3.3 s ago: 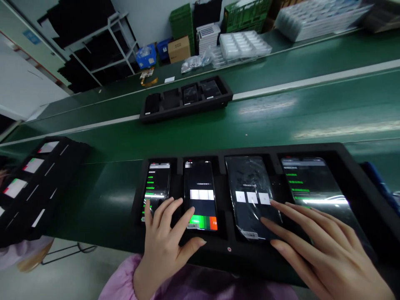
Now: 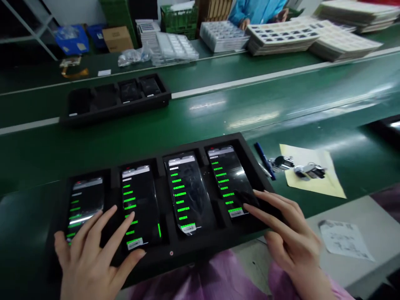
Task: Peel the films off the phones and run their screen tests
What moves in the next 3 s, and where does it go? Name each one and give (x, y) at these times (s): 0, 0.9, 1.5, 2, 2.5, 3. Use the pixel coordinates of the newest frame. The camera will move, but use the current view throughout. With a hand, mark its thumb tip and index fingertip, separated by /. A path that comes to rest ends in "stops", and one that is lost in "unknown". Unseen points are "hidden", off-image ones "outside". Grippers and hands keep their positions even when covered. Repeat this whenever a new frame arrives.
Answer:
left hand: (134, 243)/(130, 219) (140, 240)/(133, 216) (143, 242)/(134, 213) (146, 242)/(132, 211) (72, 276)/(64, 255) (74, 291)/(65, 259)

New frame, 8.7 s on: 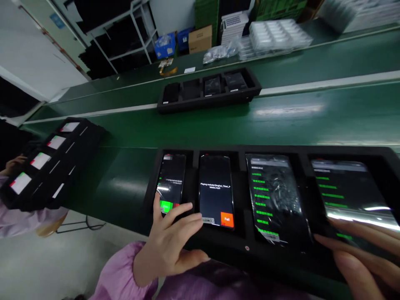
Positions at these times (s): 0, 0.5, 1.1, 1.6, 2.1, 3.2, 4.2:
black foam tray with four phones: (247, 198) (247, 198) (247, 198) (247, 198) (247, 198) (247, 198) (249, 137)
left hand: (206, 253)/(202, 226) (206, 259)/(198, 228) (206, 173)/(207, 160) (163, 173)/(159, 158) (168, 177)/(167, 167) (202, 182)/(204, 170) (169, 155)/(159, 137)

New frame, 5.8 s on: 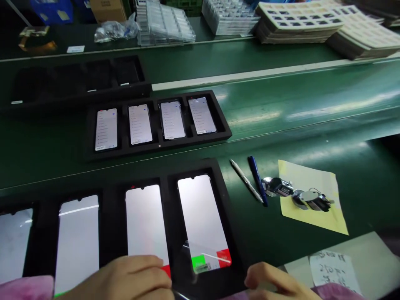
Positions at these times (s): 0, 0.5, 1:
clear screen film with label: (203, 227) (201, 230) (199, 234)

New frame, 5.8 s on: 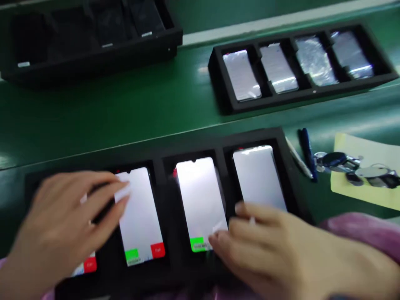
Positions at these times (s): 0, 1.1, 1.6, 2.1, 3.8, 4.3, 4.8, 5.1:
clear screen film with label: (201, 205) (190, 204) stops
clear screen film with label: (84, 258) (84, 258) (84, 258) (84, 258) (84, 258) outside (69, 202) (94, 182)
left hand: (117, 206)/(124, 192) outside (36, 271)/(53, 274) (44, 200)/(56, 185) outside outside (17, 202)/(27, 195) (41, 190)/(59, 179)

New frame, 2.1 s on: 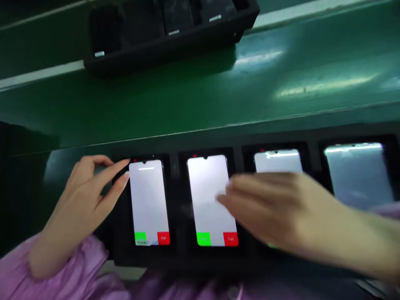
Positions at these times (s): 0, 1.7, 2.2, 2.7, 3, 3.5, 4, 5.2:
clear screen film with label: (149, 203) (149, 203) (122, 228) (144, 186) (154, 167) (159, 129) (155, 134) (146, 195)
left hand: (124, 178)/(127, 166) outside (72, 219)/(79, 224) (104, 177)/(114, 172) (119, 169)/(130, 161) (110, 175)/(118, 166) (104, 211)/(120, 201) (128, 273)/(144, 250)

